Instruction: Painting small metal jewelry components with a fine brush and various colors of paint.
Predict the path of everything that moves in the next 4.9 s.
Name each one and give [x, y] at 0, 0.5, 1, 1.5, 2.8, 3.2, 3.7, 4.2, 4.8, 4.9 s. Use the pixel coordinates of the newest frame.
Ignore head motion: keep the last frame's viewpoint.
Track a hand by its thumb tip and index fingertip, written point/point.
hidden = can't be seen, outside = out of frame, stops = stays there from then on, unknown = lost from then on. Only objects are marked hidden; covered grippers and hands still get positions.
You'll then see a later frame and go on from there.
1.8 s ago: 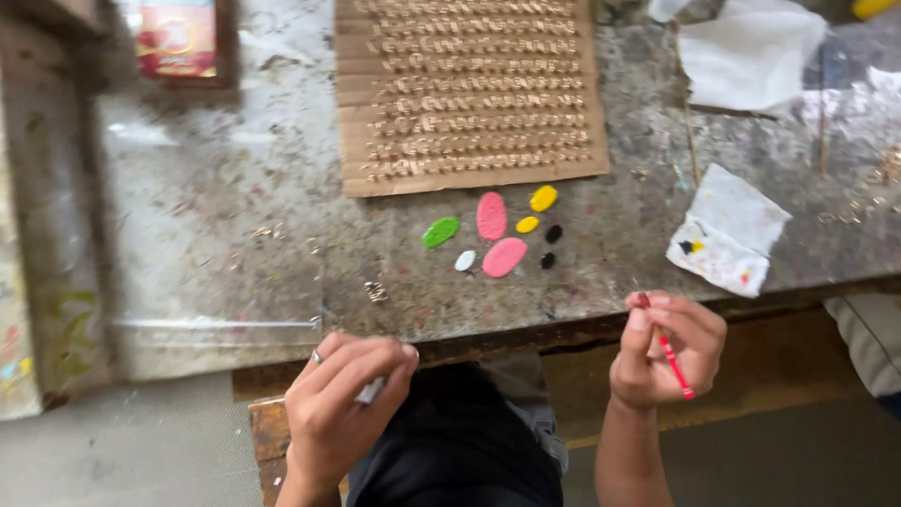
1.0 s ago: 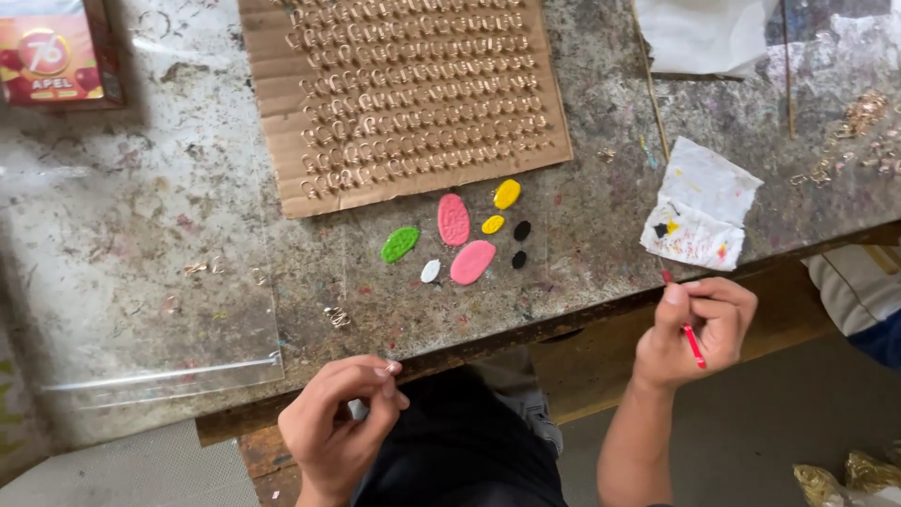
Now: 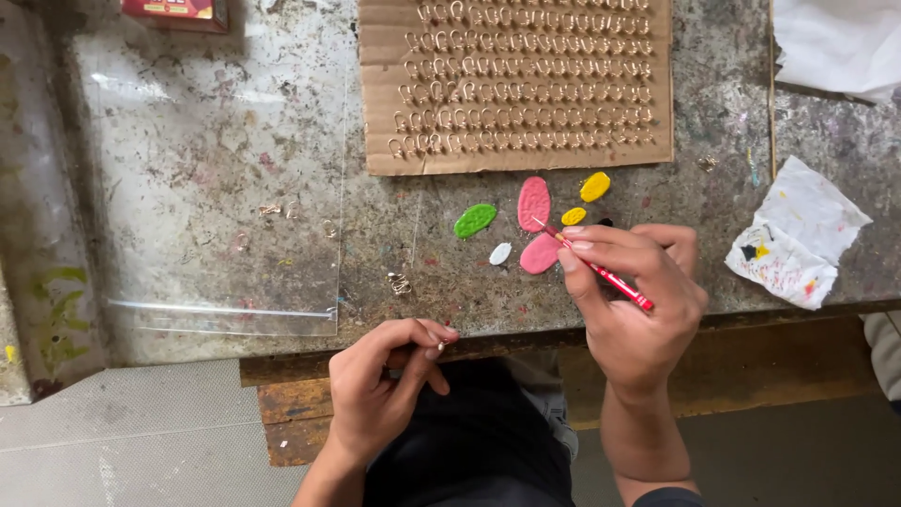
red fine-tipped paintbrush: [602, 272] [590, 270] [596, 270] [650, 300] [530, 363] stops
right hand: [564, 247]/[578, 251] [551, 246]/[570, 251] [557, 248]/[577, 251] [620, 284]/[632, 276] [478, 343]/[490, 353] stops

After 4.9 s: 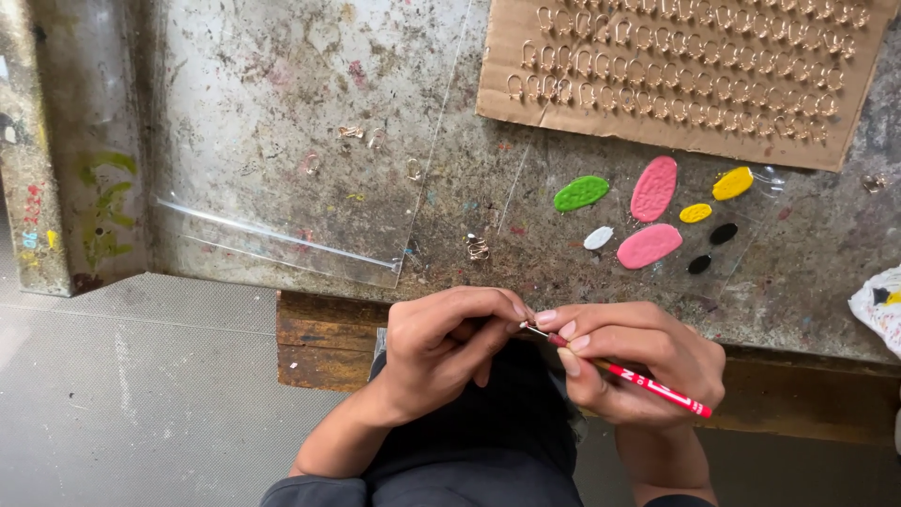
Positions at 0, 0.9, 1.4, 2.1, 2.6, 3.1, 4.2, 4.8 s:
red fine-tipped paintbrush: [625, 373] [624, 372] [624, 372] [626, 373] [626, 373] [633, 381] [580, 409] [830, 393]
small gold metal jewelry piece: [524, 325] [522, 325] [522, 325] [523, 326] [523, 325] [523, 326] [524, 389] [523, 362]
left hand: [509, 319]/[513, 321] [508, 318]/[514, 322] [508, 319]/[512, 323] [508, 319]/[514, 322] [509, 319]/[513, 322] [510, 321]/[513, 323] [510, 378]/[508, 357] [513, 352]/[513, 356]
right hand: [565, 340]/[574, 347] [563, 340]/[575, 347] [562, 339]/[576, 347] [566, 338]/[575, 349] [565, 339]/[575, 346] [573, 349]/[583, 355] [546, 369]/[525, 379] [817, 378]/[859, 380]

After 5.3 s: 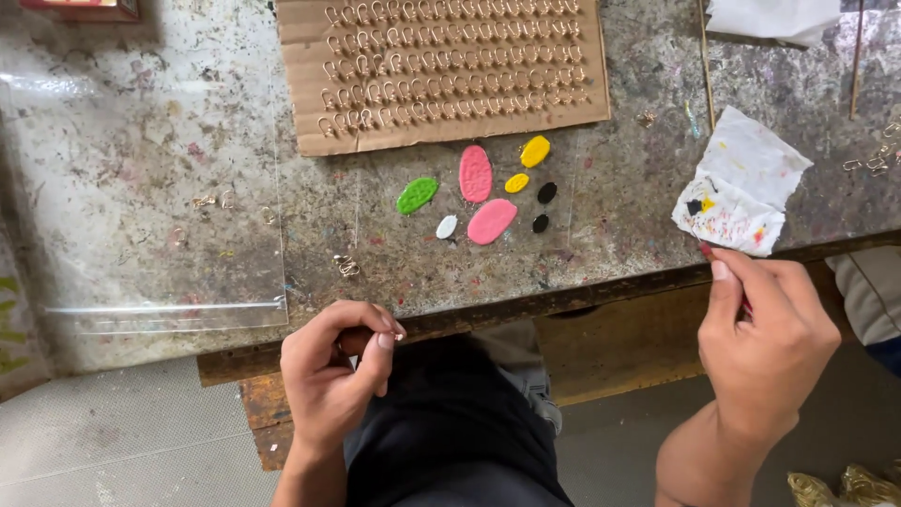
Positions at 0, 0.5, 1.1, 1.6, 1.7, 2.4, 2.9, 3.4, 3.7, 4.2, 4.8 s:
red fine-tipped paintbrush: [731, 282] [654, 324] [606, 235] [618, 245] [619, 271] [467, 338] [464, 339] [462, 339] [459, 340] [460, 340] [496, 346]
left hand: [388, 330]/[385, 334] [376, 323]/[379, 327] stops
right hand: [732, 260]/[721, 247] [622, 308]/[653, 293] [555, 225]/[560, 221] [563, 227]/[573, 227] [564, 254]/[575, 245] [416, 328]/[428, 329] [415, 327]/[426, 330] [411, 329]/[422, 333] [410, 330]/[421, 331] [411, 330]/[422, 332] [450, 333]/[465, 329]

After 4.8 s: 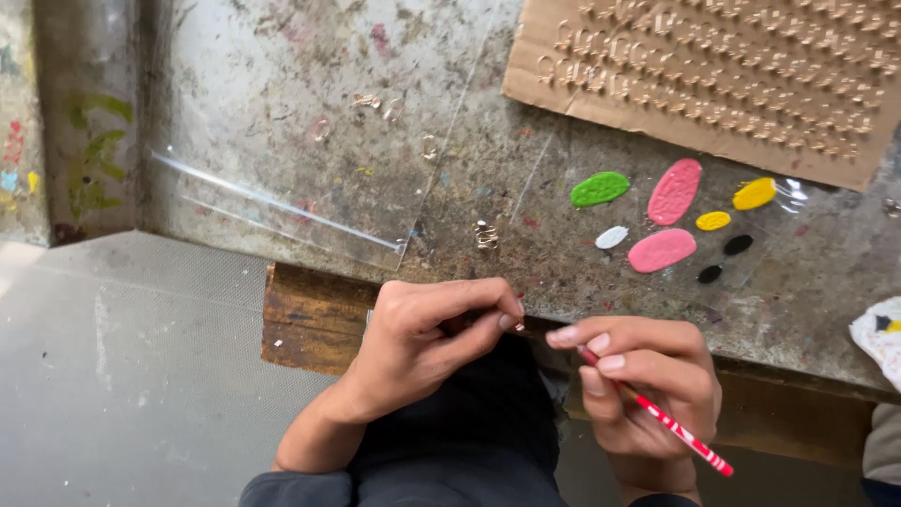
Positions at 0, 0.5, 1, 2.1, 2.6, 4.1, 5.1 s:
red fine-tipped paintbrush: [652, 408] [824, 342] [832, 394] [606, 389] [605, 389] [748, 433] [852, 442]
right hand: [594, 366]/[614, 370] [757, 291]/[772, 304] [752, 335]/[790, 343] [546, 352]/[559, 355] [543, 352]/[561, 353] [729, 385]/[749, 403] [880, 410]/[851, 424]

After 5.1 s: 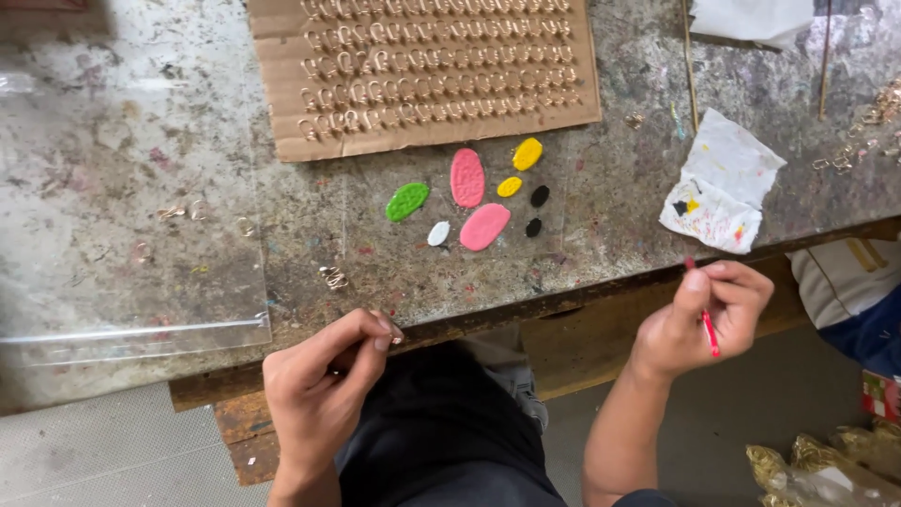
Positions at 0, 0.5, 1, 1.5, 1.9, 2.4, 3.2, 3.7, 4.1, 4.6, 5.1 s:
red fine-tipped paintbrush: [703, 310] [575, 283] [599, 233] [577, 202] [571, 202] [588, 203] [572, 200] [572, 201] [570, 202] [525, 323] [476, 346]
left hand: [381, 331]/[382, 335] [376, 332]/[379, 339] [376, 328]/[379, 338] [374, 326]/[377, 330] [370, 331]/[370, 335] [374, 335]/[370, 337] [375, 327]/[369, 325] stops
right hand: [703, 276]/[700, 296] [529, 258]/[544, 255] [554, 215]/[565, 215] [529, 184]/[541, 189] [523, 186]/[535, 188] [539, 189]/[554, 189] [522, 186]/[536, 188] [523, 186]/[537, 189] [522, 189]/[535, 189] [468, 315]/[479, 317] [418, 332]/[436, 335]

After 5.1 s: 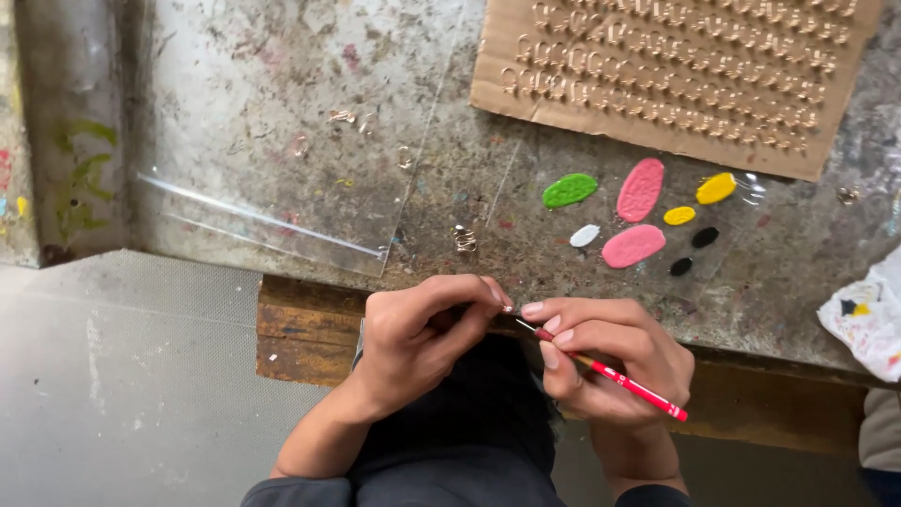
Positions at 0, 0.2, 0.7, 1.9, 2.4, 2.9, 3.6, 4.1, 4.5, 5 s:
red fine-tipped paintbrush: [607, 372] [602, 368] [591, 365] stops

